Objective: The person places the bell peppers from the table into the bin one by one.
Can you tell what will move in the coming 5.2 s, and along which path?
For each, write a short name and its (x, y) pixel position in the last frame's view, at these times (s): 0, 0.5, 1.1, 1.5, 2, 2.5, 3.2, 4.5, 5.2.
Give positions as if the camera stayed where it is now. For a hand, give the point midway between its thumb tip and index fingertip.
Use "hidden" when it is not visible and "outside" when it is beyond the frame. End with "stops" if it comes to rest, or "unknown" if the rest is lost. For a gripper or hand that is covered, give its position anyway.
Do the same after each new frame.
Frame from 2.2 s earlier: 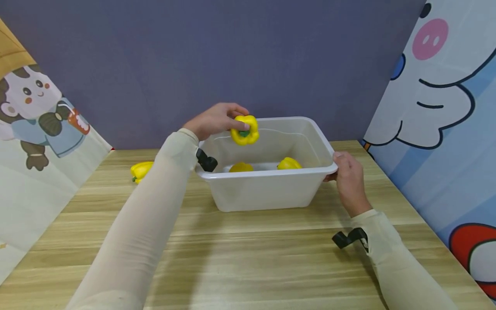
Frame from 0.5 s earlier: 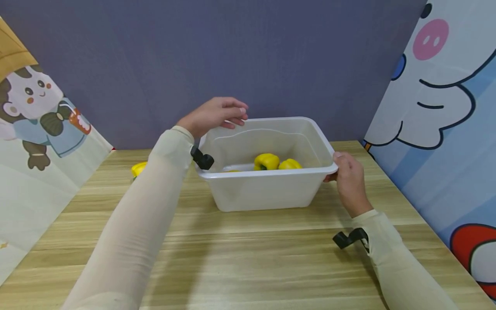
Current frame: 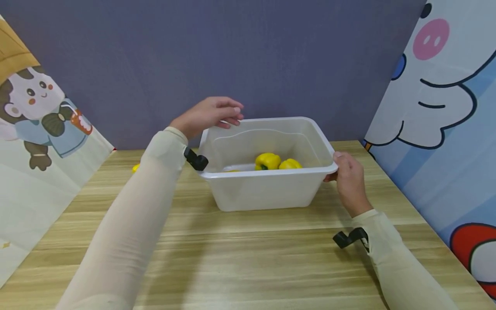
left hand: (243, 109) (230, 109) (218, 109) (210, 112) (205, 112) (197, 117) (193, 131) (171, 156) (150, 158)

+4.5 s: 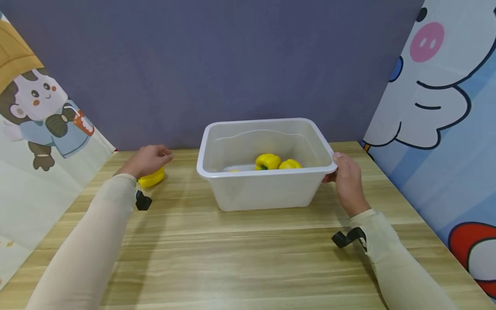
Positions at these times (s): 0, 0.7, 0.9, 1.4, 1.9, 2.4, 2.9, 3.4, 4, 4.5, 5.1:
left hand: (173, 157) (152, 158) (145, 162) (147, 165) (150, 168) (149, 169) (149, 170) (149, 169) (149, 166) (152, 166) (154, 167)

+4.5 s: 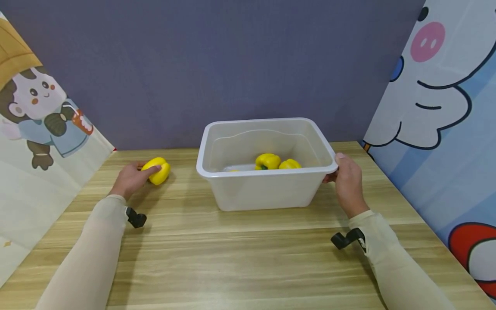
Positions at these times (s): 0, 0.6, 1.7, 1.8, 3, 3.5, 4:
yellow bell pepper: (157, 171) (158, 172) (158, 173) (158, 173) (167, 168) stops
left hand: (152, 166) (153, 167) (155, 168) (155, 168) (164, 164) stops

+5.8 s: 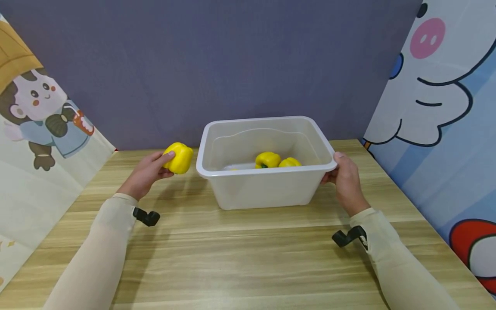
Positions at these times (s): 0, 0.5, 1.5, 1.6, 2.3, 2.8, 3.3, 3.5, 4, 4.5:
yellow bell pepper: (178, 158) (180, 157) (181, 147) (181, 146) (183, 141) (186, 138) (189, 134) (192, 132) (201, 129) (209, 129)
left hand: (175, 154) (175, 153) (177, 142) (178, 140) (179, 136) (182, 131) (185, 127) (189, 126) (197, 122) (206, 122)

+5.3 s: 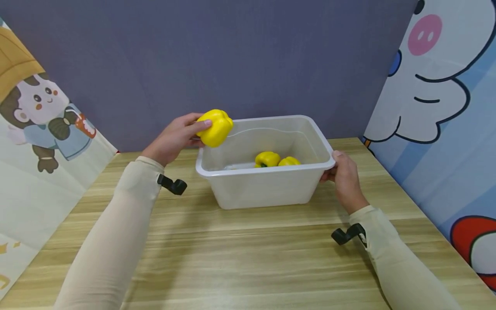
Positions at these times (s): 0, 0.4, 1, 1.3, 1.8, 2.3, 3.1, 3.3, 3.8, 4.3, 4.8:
yellow bell pepper: (215, 127) (219, 124) (226, 119) (230, 115) (239, 113) (248, 114) (252, 118) (254, 120) (253, 123) (253, 126) (251, 127)
left hand: (213, 120) (217, 116) (225, 110) (231, 106) (240, 104) (248, 105) (254, 110) (256, 112) (256, 116) stops

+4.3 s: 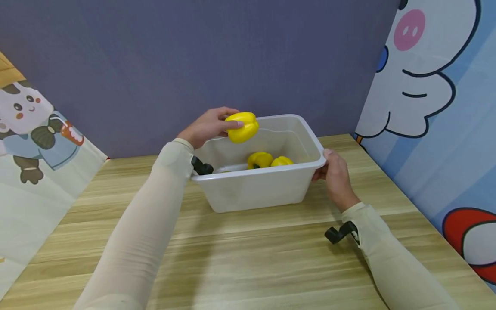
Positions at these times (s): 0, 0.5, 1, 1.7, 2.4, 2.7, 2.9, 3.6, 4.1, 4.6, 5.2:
yellow bell pepper: (242, 127) (240, 129) (240, 131) (224, 164) stops
left hand: (244, 119) (243, 119) (242, 123) (239, 119) (224, 104) (218, 92) (215, 92) (184, 114) (177, 130) (177, 139) (175, 155)

